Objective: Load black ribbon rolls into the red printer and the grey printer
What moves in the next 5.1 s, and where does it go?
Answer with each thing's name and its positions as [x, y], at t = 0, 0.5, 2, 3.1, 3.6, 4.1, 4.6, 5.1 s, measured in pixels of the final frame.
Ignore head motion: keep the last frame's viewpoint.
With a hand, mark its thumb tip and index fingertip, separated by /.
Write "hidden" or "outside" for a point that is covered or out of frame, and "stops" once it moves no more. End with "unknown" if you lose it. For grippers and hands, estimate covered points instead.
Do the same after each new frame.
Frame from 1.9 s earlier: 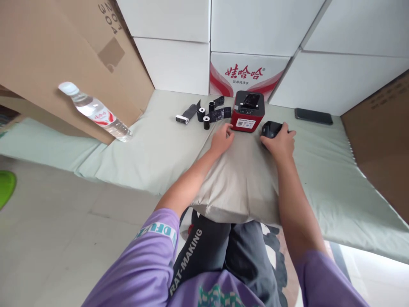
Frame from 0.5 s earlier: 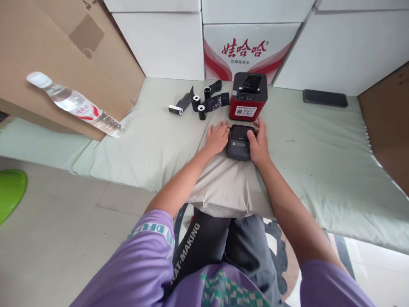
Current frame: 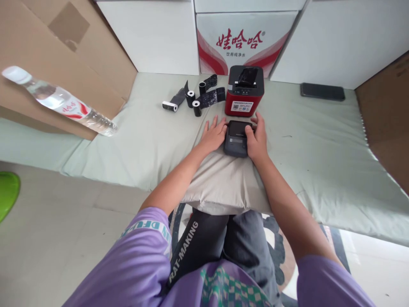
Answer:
black ribbon roll: [197, 108] [197, 108] [197, 108] [196, 106] [194, 101] [238, 120] [240, 126] [241, 126]
left hand: [226, 127]/[230, 122] [224, 128]/[228, 124] [219, 117]/[223, 124] [200, 110]/[196, 101] [194, 98]/[206, 92] [241, 123]/[241, 113] [236, 131]/[242, 120] [238, 127]/[237, 120]
right hand: [246, 125]/[254, 111] [248, 124]/[255, 109] [249, 121]/[250, 110] [244, 121]/[248, 111] [243, 120]/[248, 111] [247, 118]/[248, 111] [247, 118]/[248, 112] [250, 114]/[247, 113]

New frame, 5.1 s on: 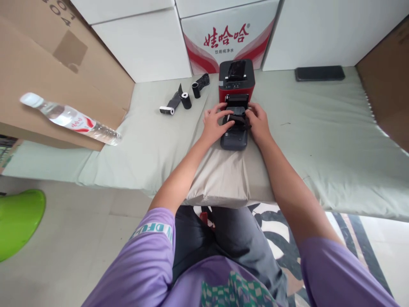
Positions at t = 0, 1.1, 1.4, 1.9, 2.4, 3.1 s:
left hand: [234, 121]/[232, 114] [230, 118]/[236, 111] [212, 112]/[221, 111] [227, 120]/[231, 115] [229, 123]/[233, 112] [216, 113]/[218, 112]
right hand: [244, 107]/[242, 106] [250, 102]/[244, 100] [255, 99]/[244, 106] [238, 119]/[237, 111] [237, 121]/[237, 110] [221, 140]/[252, 123]

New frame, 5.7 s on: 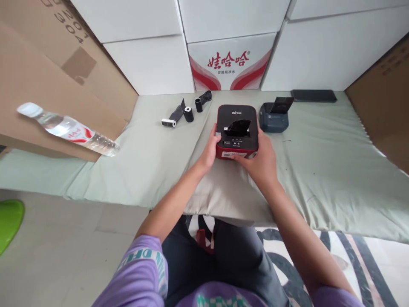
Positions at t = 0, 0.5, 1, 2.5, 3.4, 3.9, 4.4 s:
black ribbon roll: hidden hidden hidden hidden [230, 129] [233, 130] [220, 100]
right hand: [230, 153]/[249, 126] [249, 126]/[246, 120] [257, 122]/[244, 120] [258, 123]/[246, 119] [257, 119]/[247, 120] stops

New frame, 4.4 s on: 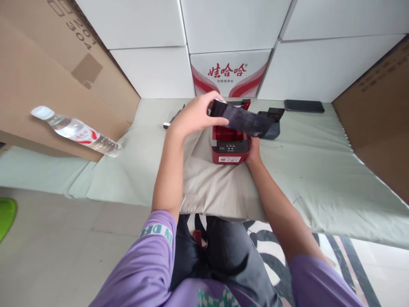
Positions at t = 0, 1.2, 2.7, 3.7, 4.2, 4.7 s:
black ribbon roll: [189, 119] [189, 119] [189, 119] [215, 98] [232, 112] [235, 121]
black ribbon roll: [219, 111] [149, 109] [158, 122] stops
left hand: [223, 122]/[216, 108] [156, 110]/[150, 114] [181, 109]/[177, 103] [208, 106]/[214, 89] [226, 114]/[237, 110] [233, 130]/[236, 125]

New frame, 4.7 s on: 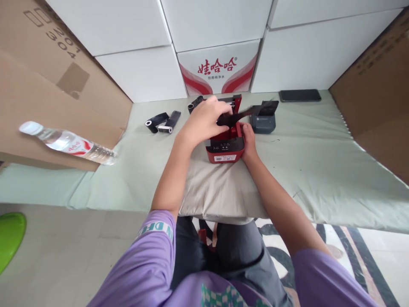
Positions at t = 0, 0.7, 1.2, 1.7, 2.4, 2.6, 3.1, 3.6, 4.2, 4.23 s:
black ribbon roll: [226, 119] [226, 128] [227, 131] [224, 131] [223, 132] [223, 132] [223, 132] hidden hidden hidden
left hand: [225, 128]/[229, 122] [225, 134]/[227, 131] [225, 137]/[225, 132] [224, 131]/[224, 132] [222, 115]/[228, 98] [224, 105]/[226, 106] [222, 119]/[220, 121] [231, 114]/[223, 126] [249, 115]/[222, 136] [250, 116]/[222, 136]
right hand: [244, 122]/[237, 125] [245, 122]/[237, 125] [245, 122]/[237, 125] [242, 126]/[239, 115] [245, 124]/[239, 113] [245, 124]/[239, 113] [249, 122]/[239, 113] [249, 121]/[238, 114] stops

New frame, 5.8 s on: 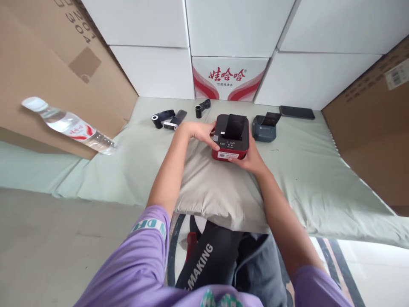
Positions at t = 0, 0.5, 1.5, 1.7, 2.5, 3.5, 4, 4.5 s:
grey portable printer: [265, 129] [265, 129] [263, 126] [263, 125] [234, 151] stops
red printer with black lid: [231, 138] [231, 108] [228, 111] stops
left hand: [216, 150]/[231, 124] [230, 123]/[219, 95] unknown
right hand: [227, 161]/[243, 122] [228, 125]/[241, 98] [254, 133]/[278, 122] [251, 134]/[278, 120] [223, 161]/[250, 139] [258, 141]/[256, 131] [257, 139]/[252, 131] [254, 139]/[249, 129]

